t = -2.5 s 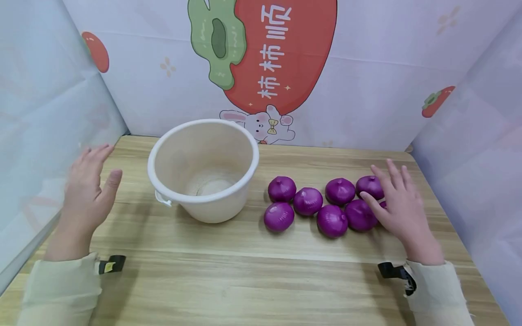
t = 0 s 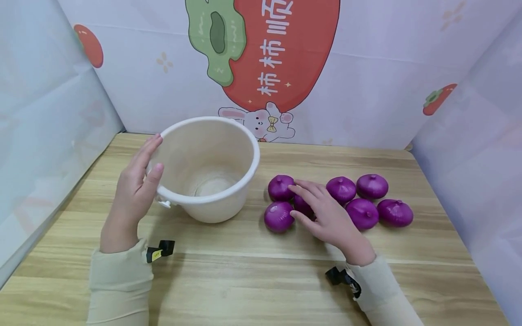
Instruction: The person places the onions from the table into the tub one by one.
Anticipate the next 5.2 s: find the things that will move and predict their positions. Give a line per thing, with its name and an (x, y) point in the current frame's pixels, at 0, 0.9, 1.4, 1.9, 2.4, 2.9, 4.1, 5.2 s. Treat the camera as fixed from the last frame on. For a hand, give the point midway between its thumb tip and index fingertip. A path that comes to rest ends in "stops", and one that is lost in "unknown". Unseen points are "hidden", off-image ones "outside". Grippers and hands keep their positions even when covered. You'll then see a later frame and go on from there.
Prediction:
left hand: (159, 150) (159, 150) (161, 152) (167, 159) stops
right hand: (290, 200) (274, 223) (274, 225) (273, 227) (274, 226) (274, 226) (279, 219) (275, 219)

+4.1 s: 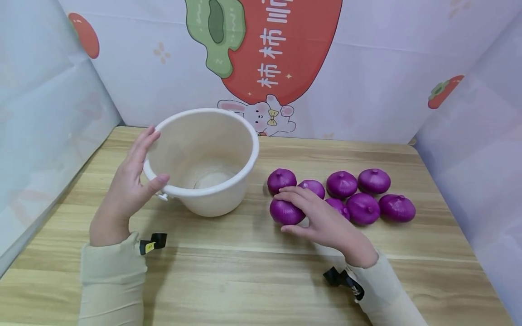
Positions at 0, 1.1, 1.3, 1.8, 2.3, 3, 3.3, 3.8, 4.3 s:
purple onion: (287, 210) (283, 209) (281, 207) (272, 201) (266, 182) (250, 160) (232, 145) (216, 153) (216, 158)
right hand: (278, 214) (274, 214) (273, 213) (264, 209) (260, 190) (244, 165) (225, 149) (207, 153) (207, 160)

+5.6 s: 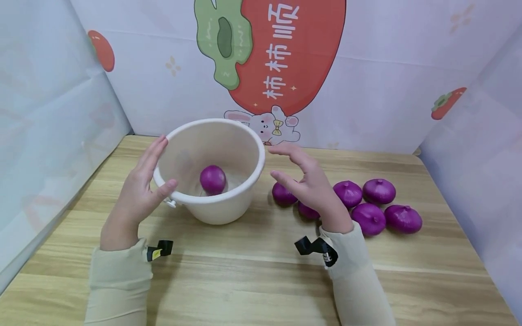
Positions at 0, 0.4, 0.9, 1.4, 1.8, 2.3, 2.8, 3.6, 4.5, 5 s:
purple onion: (285, 193) (285, 193) (285, 193) (285, 193) (283, 190) (283, 193) (284, 193) (287, 188) (288, 184) (291, 181)
right hand: (270, 163) (276, 167) (274, 179) (274, 187) (274, 190) (274, 194) (275, 194) (277, 188) (279, 185) (280, 185)

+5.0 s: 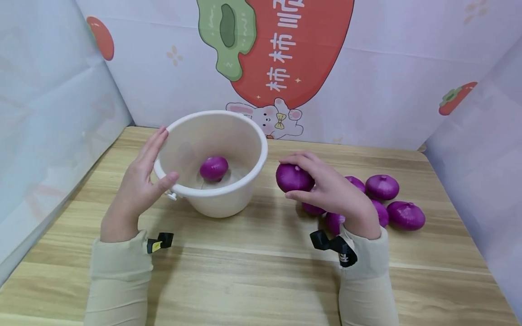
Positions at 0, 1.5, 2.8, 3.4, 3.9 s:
purple onion: (294, 177) (267, 168) (238, 152) (235, 176) (235, 176)
right hand: (283, 180) (254, 175) (225, 155) (227, 156) (232, 163)

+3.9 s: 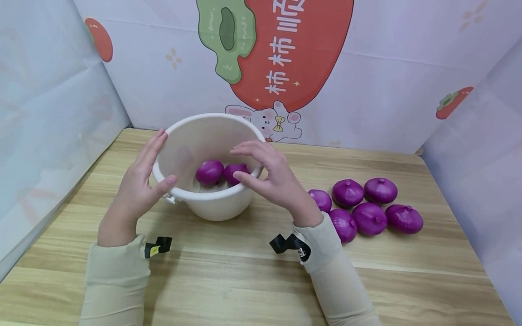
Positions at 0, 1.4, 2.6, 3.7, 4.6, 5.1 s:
right hand: (232, 166) (289, 164) (307, 180) (305, 203) (306, 202) (307, 196)

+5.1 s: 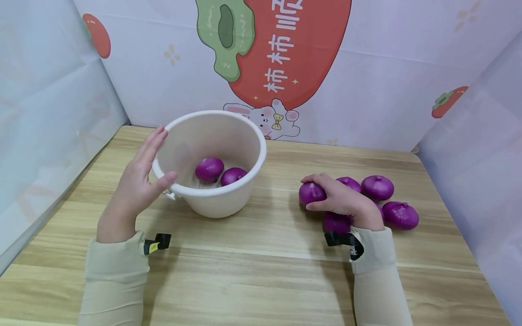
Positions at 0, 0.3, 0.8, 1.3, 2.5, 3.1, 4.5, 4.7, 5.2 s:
purple onion: (313, 195) (314, 189) (315, 185) (317, 181) (298, 161) (285, 150) (233, 139) (211, 185) (211, 185)
right hand: (305, 194) (306, 188) (307, 184) (309, 181) (287, 163) (272, 152) (219, 139) (221, 137) (234, 141)

